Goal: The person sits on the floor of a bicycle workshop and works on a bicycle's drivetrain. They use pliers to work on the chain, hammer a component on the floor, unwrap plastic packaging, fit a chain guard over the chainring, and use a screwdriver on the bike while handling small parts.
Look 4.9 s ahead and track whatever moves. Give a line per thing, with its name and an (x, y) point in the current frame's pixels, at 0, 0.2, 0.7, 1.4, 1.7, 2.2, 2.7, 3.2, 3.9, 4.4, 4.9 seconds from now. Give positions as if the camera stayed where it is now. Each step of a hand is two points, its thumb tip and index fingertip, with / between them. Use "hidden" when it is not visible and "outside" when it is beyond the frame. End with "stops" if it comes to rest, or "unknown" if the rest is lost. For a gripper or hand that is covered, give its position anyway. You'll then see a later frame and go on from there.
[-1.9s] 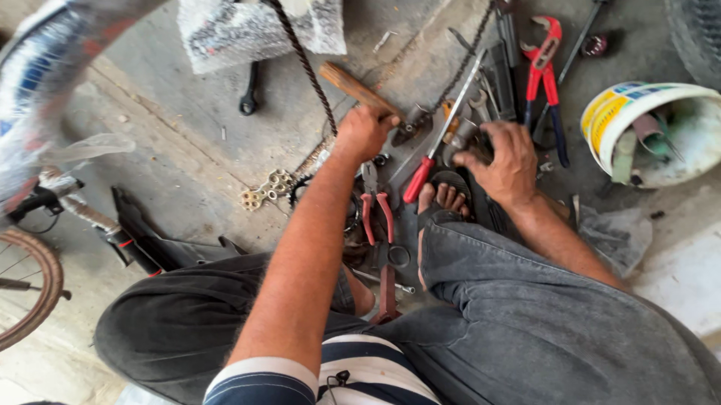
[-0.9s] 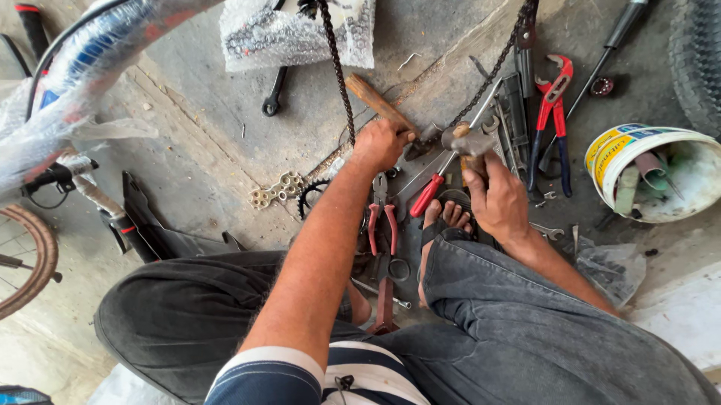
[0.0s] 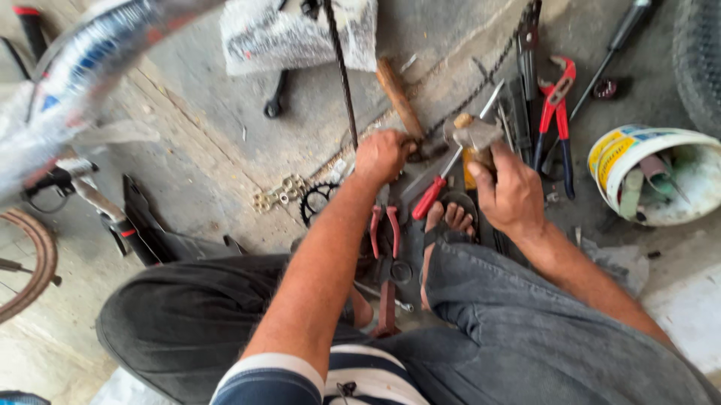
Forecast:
large wooden-handled hammer: (482, 158) (477, 161) (462, 145) (454, 153) (458, 140) (452, 148) (464, 145) (466, 180) (466, 165) (515, 219) hidden
right hand: (472, 165)/(487, 136) (465, 168)/(481, 144) (446, 149)/(460, 126) (446, 161)/(455, 133) (443, 151)/(460, 123) (438, 157)/(456, 130) (447, 152)/(463, 123) (456, 186)/(467, 168) (454, 175)/(465, 153) (470, 194)/(483, 170) (441, 159)/(437, 145)

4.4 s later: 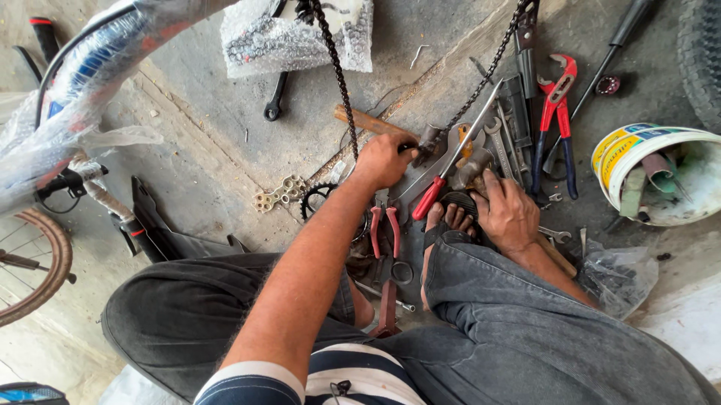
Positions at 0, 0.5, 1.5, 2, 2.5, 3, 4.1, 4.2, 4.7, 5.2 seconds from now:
black bicycle chain: (424, 146) (424, 155) (431, 155) (399, 146) (370, 112) (390, 131) (411, 132) (426, 133) (443, 125) (444, 126)
large wooden-handled hammer: (518, 219) hidden hidden (514, 204) stops
small wooden-handled hammer: (383, 127) (383, 127) (383, 127) (383, 127) (397, 113) (390, 108) stops
left hand: (425, 149)/(424, 138) (425, 155)/(429, 143) (434, 156)/(429, 153) (396, 147)/(390, 143) (366, 118)/(356, 113) (386, 129)/(384, 131) (402, 143)/(400, 135) (413, 142)/(412, 136) (430, 116)/(430, 113) (429, 117)/(427, 116)
right hand: (473, 194)/(486, 170) (441, 159)/(438, 145) (444, 160)/(445, 146) (407, 177)/(401, 168) (430, 140)/(424, 133) (401, 163)/(400, 154) (458, 124)/(460, 108) (454, 133)/(454, 113) (454, 136)/(460, 122) (453, 132)/(458, 122)

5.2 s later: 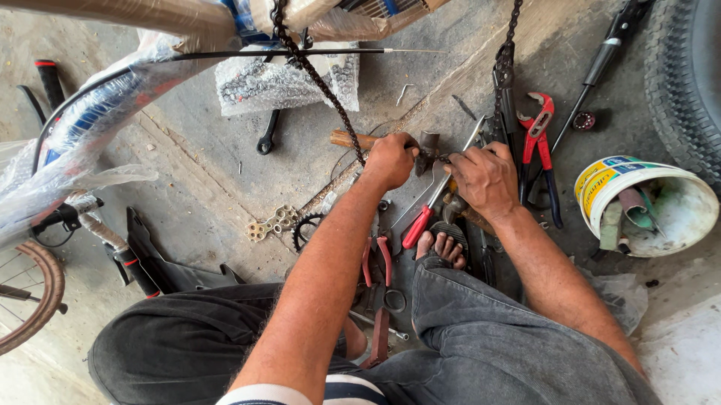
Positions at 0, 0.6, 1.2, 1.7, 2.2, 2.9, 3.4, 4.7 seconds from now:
black bicycle chain: (433, 156) (434, 154) (428, 156) (428, 155) (426, 154) (435, 157) (430, 190) outside
large wooden-handled hammer: (455, 209) (501, 236) (464, 186) (462, 190) (456, 183) (480, 230) (483, 198) (483, 198)
left hand: (418, 147)/(417, 146) (416, 150)/(418, 146) (417, 149)/(418, 147) (419, 148)/(420, 145) (418, 147)/(418, 145) (418, 165)/(414, 157) (422, 197)/(417, 185) (503, 214)/(484, 175)
right hand: (440, 163)/(445, 153) (471, 228)/(485, 207) (462, 194)/(467, 164) (460, 196)/(465, 165) (461, 198)/(468, 172) (467, 230)/(473, 210) (448, 196)/(443, 175) outside

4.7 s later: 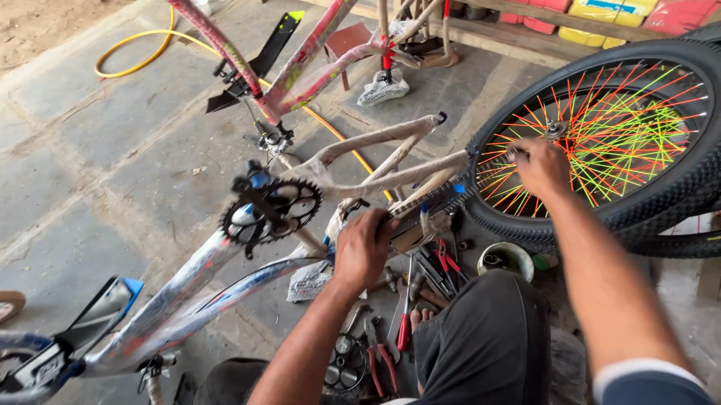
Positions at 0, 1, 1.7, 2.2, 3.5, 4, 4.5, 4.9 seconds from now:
black bicycle chain: (445, 189) (354, 140) (368, 145) (378, 149) (364, 172) (349, 185) (349, 196) (337, 196)
left hand: (394, 226)/(386, 220) (234, 178)/(222, 172) (259, 196)/(248, 187) (254, 230)/(244, 222) (264, 261)/(224, 233) (255, 274)/(217, 252) (254, 279)/(215, 256) (259, 273)/(210, 245)
right hand: (512, 153)/(507, 146) (449, 115)/(447, 107) (465, 122)/(460, 112) (493, 118)/(493, 102) (466, 130)/(487, 119) (447, 127)/(466, 119) (445, 123)/(444, 115) (450, 124)/(442, 114)

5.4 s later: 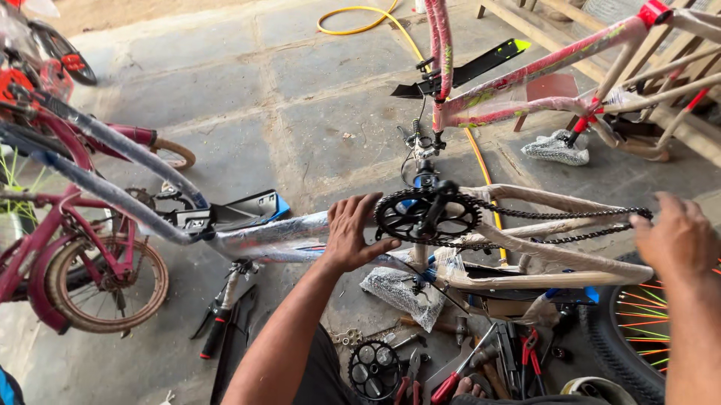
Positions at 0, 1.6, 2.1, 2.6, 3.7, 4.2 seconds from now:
black bicycle chain: (530, 215) (509, 186) stops
black chain guard with red lettering: (237, 332) (237, 332) (237, 332) (218, 374) (88, 331) (352, 279)
left hand: (398, 247)/(378, 194) (383, 214)/(365, 187) outside outside (81, 380)/(66, 369) (238, 300)/(262, 264)
right hand: (627, 218)/(655, 199) (516, 258)/(540, 236) unknown

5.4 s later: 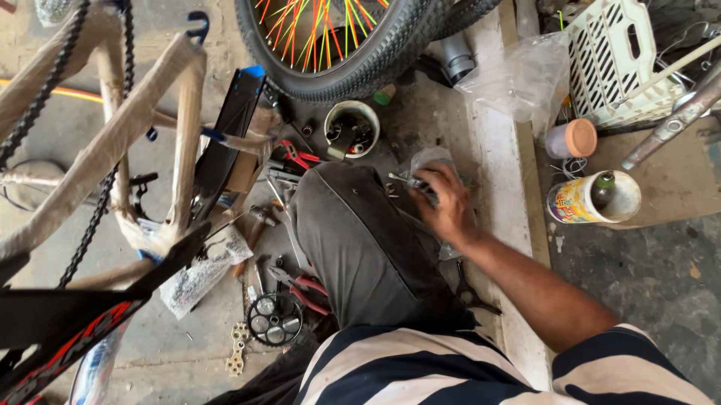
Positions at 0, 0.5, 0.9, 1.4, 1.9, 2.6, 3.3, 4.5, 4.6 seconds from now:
clear plastic parts bag: (520, 79) (523, 73) (573, 48) (427, 120) (429, 157) (413, 191) (397, 203) (414, 175) (417, 173)
right hand: (414, 189)/(417, 171) (510, 111)/(528, 92) (585, 73)/(587, 58) (440, 154)/(439, 144) (454, 196)/(455, 184) (389, 216)/(386, 203) (357, 165)/(359, 159) (376, 170)/(378, 157) (380, 169)/(381, 155)

